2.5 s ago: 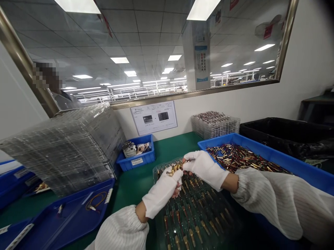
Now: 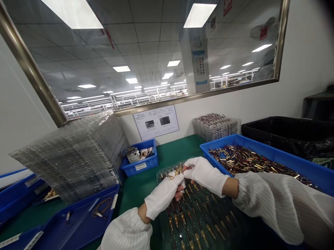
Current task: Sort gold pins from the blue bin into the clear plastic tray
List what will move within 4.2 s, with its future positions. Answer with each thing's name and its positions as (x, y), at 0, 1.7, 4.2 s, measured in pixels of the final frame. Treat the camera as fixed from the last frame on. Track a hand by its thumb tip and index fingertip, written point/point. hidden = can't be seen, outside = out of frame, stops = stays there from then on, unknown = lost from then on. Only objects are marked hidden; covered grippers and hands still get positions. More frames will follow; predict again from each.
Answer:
left hand: (185, 173)/(185, 180) (181, 170)/(181, 174) (199, 195)/(204, 180)
right hand: (186, 173)/(184, 173) (195, 197)/(195, 199) unknown

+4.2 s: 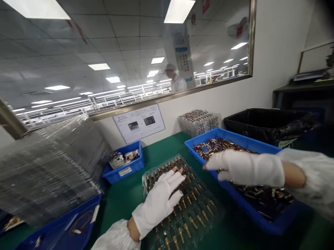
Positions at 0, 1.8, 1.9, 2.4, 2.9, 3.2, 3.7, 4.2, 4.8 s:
large blue bin of wired gold pins: (242, 172) (262, 169) (253, 167) (255, 169) stops
large bunch of wired gold pins: hidden hidden hidden hidden (240, 151) (242, 147) (237, 155) (238, 145) (233, 148)
left hand: (180, 193)/(186, 177) (223, 166)/(218, 164) (220, 164)/(215, 162) (217, 156)/(208, 146) (246, 161)/(239, 149) (244, 155)/(242, 150) (240, 168)/(232, 150) (240, 151)/(237, 148) (246, 155)/(223, 135)

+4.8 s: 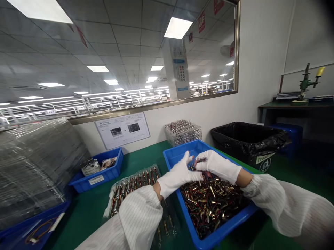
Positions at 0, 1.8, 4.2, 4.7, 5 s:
large bunch of wired gold pins: (195, 165) (200, 145) (194, 149) (200, 147) (200, 147)
left hand: (202, 173)/(191, 151) (202, 134)/(201, 129) (198, 143)/(199, 145) (201, 138)/(200, 137) (200, 136)/(198, 135)
right hand: (196, 168)/(195, 169) (201, 141)/(198, 139) (197, 145)/(196, 146) (203, 143)/(197, 141) unknown

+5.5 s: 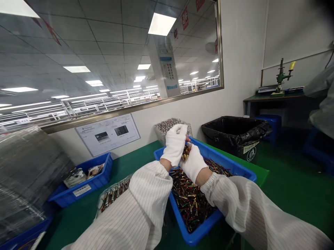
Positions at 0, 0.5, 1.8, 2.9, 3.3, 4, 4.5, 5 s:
large bunch of wired gold pins: (186, 149) (182, 151) (76, 207) (90, 199) (91, 195) (83, 214) (83, 207) (84, 205)
left hand: (187, 126)/(187, 129) (183, 124)/(186, 128) (93, 199)/(95, 195) (102, 192)/(102, 194) (99, 191)/(104, 190) unknown
right hand: (185, 141)/(182, 141) (182, 140)/(178, 145) (75, 214)/(57, 203) (96, 191)/(93, 197) (99, 183)/(103, 190) (82, 220)/(70, 214) (79, 224)/(63, 201) (85, 200)/(76, 201)

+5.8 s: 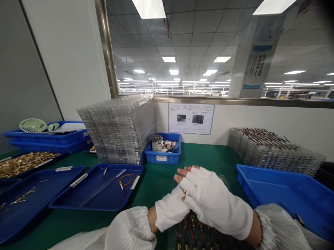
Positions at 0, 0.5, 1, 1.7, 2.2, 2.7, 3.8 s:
large bunch of wired gold pins: (184, 193) (185, 184) (187, 176) (189, 186) (188, 185) (189, 188) (187, 189)
right hand: (187, 198)/(176, 177) (185, 208)/(173, 181) (186, 193)/(196, 153) (187, 202)/(184, 170) (185, 197)/(182, 175) (185, 204)/(180, 177) (186, 200)/(180, 176)

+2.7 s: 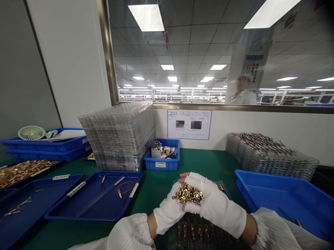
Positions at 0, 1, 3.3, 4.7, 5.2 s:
large bunch of wired gold pins: (188, 194) (187, 195) (191, 202) (190, 200) (186, 193)
left hand: (194, 200)/(196, 183) (194, 201)/(198, 186) (203, 204)/(204, 191) unknown
right hand: (185, 210)/(179, 183) (185, 207)/(179, 182) (187, 215)/(179, 205) (186, 212)/(178, 198) (185, 209)/(180, 178)

